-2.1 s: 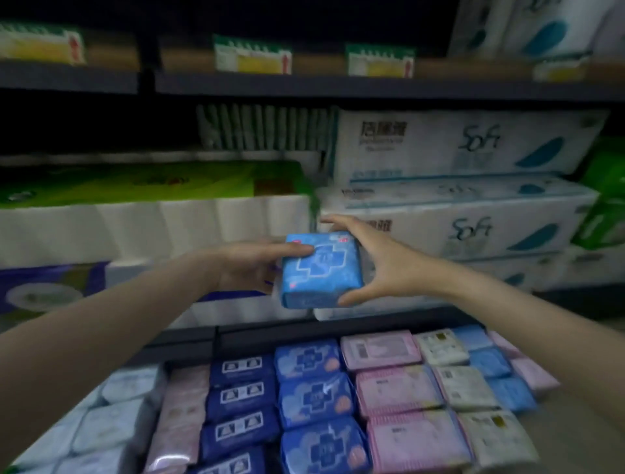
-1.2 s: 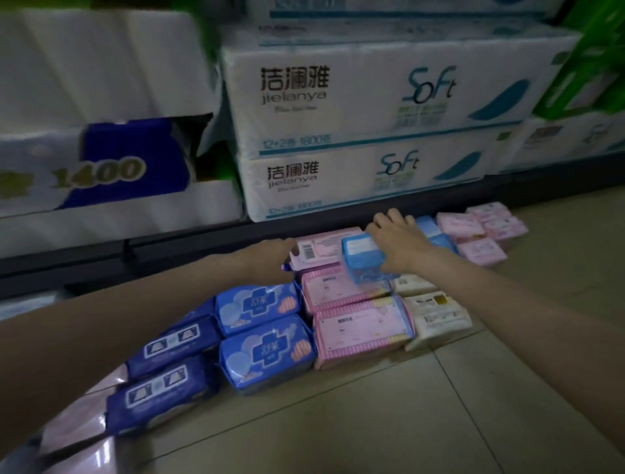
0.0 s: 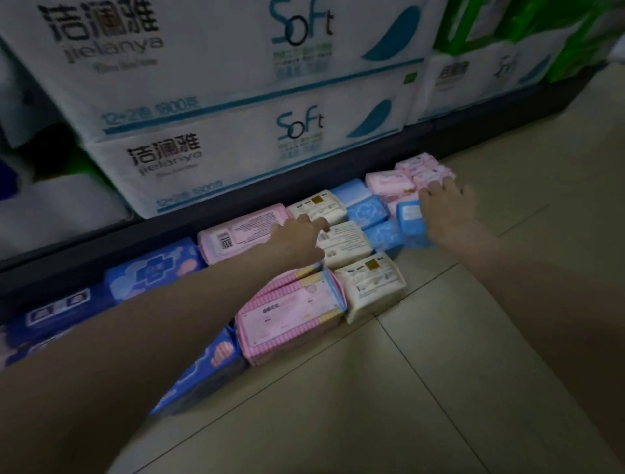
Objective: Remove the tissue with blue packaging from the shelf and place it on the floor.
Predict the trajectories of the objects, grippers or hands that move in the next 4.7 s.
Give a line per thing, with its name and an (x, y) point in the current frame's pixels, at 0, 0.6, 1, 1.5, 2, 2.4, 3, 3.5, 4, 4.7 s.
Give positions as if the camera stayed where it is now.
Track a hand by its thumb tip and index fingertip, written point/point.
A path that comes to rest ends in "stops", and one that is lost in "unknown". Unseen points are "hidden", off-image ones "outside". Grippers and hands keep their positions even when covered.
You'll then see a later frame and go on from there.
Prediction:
small light blue tissue pack: (414, 222) (410, 262) (417, 260) stops
pink striped tissue pack: (244, 233) (244, 233) (244, 233) (244, 233) (244, 233) (244, 233) (244, 233) (259, 227) (261, 234) (269, 239)
pink striped tissue pack: (288, 281) (288, 281) (288, 281) (288, 281) (288, 281) (288, 281) (288, 281) (268, 271) (273, 284) (283, 292)
left hand: (321, 248)/(325, 225) (343, 247)/(345, 221) (327, 235)/(327, 214) (322, 230)/(325, 216) (317, 231)/(323, 217) (280, 255)/(281, 231) (246, 269)/(232, 229) (244, 251)/(234, 224) (237, 273)/(235, 225) (240, 270)/(237, 219)
right hand: (430, 211)/(424, 187) (417, 264)/(399, 241) (369, 222)/(360, 198) (373, 207)/(361, 202) (368, 210)/(354, 192) (341, 253)/(328, 220) (314, 315)/(268, 260) (281, 283)/(264, 248) (291, 293)/(263, 257) (303, 307)/(278, 274)

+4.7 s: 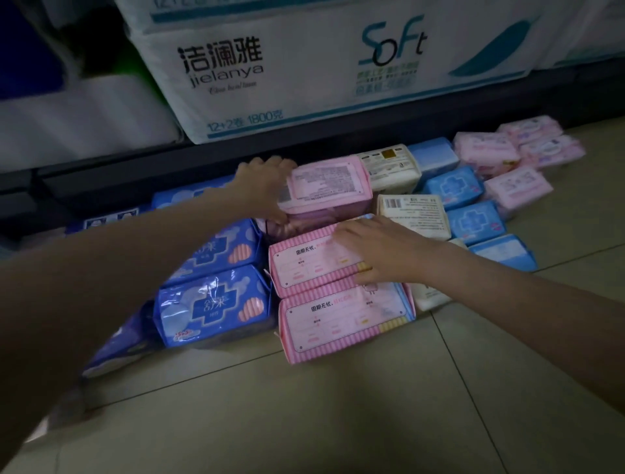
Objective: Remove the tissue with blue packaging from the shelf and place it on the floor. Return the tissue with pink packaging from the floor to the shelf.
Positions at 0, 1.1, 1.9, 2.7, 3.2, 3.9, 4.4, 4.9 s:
pink striped tissue pack: (346, 318) (346, 318) (346, 318) (346, 318) (346, 318) (346, 318) (346, 318) (335, 251)

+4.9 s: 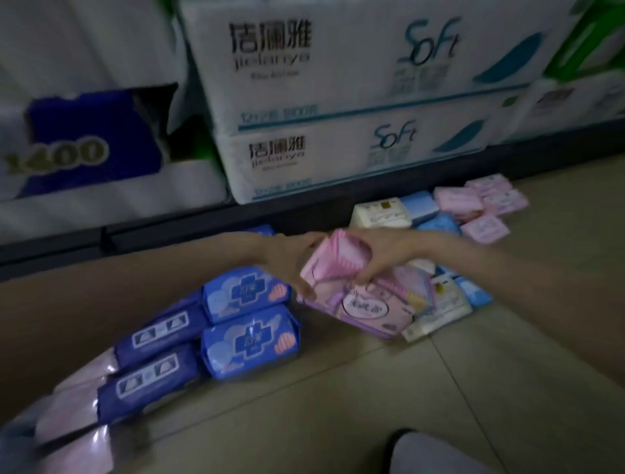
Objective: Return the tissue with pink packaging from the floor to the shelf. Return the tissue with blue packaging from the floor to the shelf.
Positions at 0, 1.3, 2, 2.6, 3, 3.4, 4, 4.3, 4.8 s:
pink striped tissue pack: (363, 288) outside hidden hidden hidden hidden hidden outside outside
blue tissue pack with cross logo: (256, 233) (256, 233) (256, 233) (256, 233) (223, 246) (225, 248) (305, 67) hidden hidden
blue tissue pack with cross logo: (247, 291) (247, 291) (247, 291) (247, 291) (252, 293) (255, 295) (228, 197) hidden hidden
right hand: (351, 284)/(334, 246) outside outside (262, 260)/(250, 239) (261, 263)/(247, 236) (261, 264)/(250, 233) (344, 103)/(340, 55) unknown

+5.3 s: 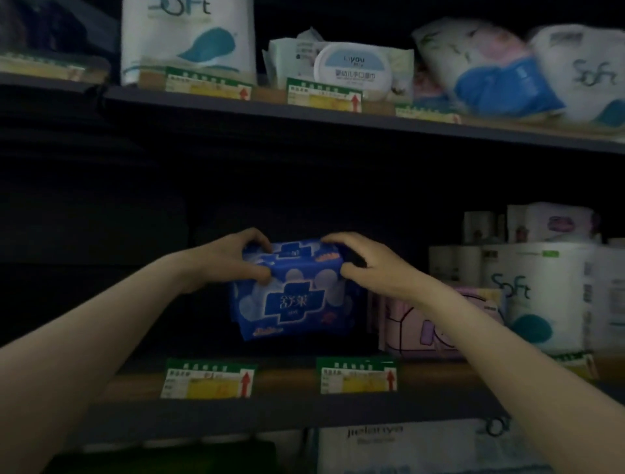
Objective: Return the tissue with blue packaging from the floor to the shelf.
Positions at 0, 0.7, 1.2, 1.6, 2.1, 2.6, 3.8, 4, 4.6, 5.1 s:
blue tissue pack with cross logo: (293, 293) (325, 314) (313, 309) (313, 311) hidden hidden hidden hidden hidden hidden
blue tissue pack with cross logo: hidden hidden hidden hidden hidden outside (314, 320) (332, 321) stops
left hand: (277, 284)/(274, 255) (304, 301)/(309, 277) (289, 301)/(290, 277) (266, 288)/(271, 264) unknown
right hand: (334, 263)/(317, 235) (357, 294)/(343, 277) (339, 292)/(334, 284) (340, 285)/(333, 262) unknown

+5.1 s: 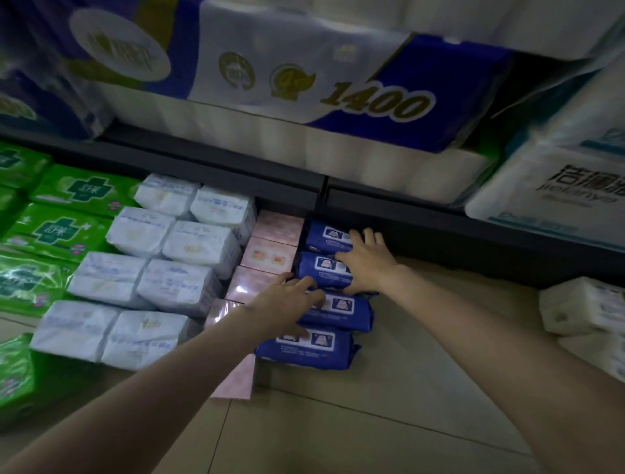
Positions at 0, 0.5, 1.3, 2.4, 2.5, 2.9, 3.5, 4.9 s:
pair of navy tissue packs: (334, 254) (426, 254) hidden hidden hidden hidden hidden hidden
navy tissue pack: (334, 310) (334, 310) (334, 310) (334, 310) (334, 310) (334, 310) (347, 284) hidden
navy tissue pack: (308, 346) (308, 346) (308, 346) (308, 346) (308, 346) (308, 346) (325, 319) hidden
left hand: (310, 327)/(326, 295) (382, 286)/(390, 177) unknown
right hand: (339, 288)/(334, 249) (426, 279)/(435, 240) unknown

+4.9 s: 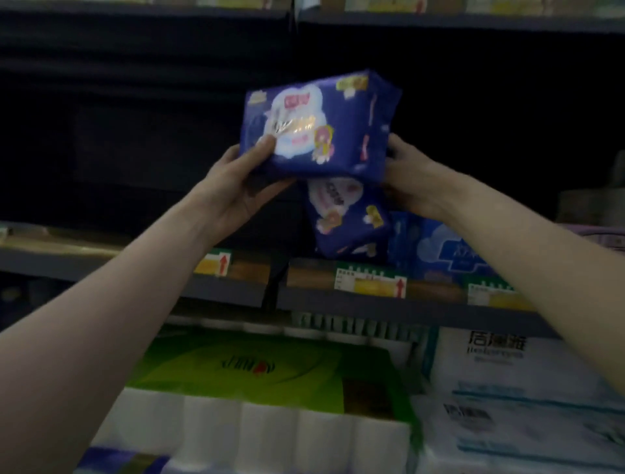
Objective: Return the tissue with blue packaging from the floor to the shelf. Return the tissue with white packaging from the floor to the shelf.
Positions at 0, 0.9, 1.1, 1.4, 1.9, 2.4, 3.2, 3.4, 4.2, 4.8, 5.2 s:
navy tissue pack: (314, 127) (350, 227) (358, 241) stops
cream white tissue pack: outside outside outside outside outside outside outside outside (484, 423) (269, 170) (275, 195)
cream white tissue pack: outside outside outside outside outside outside outside outside outside (176, 201) (207, 210)
left hand: (268, 140)/(271, 136) (329, 226)/(320, 223) (312, 226)/(313, 217) (350, 269)/(355, 252) outside outside outside outside unknown
right hand: (344, 178)/(353, 149) (358, 240)/(350, 198) (368, 249)/(361, 215) (418, 257)/(417, 242) outside outside outside outside outside/(494, 376) (268, 179)/(286, 136) (270, 197)/(281, 171)

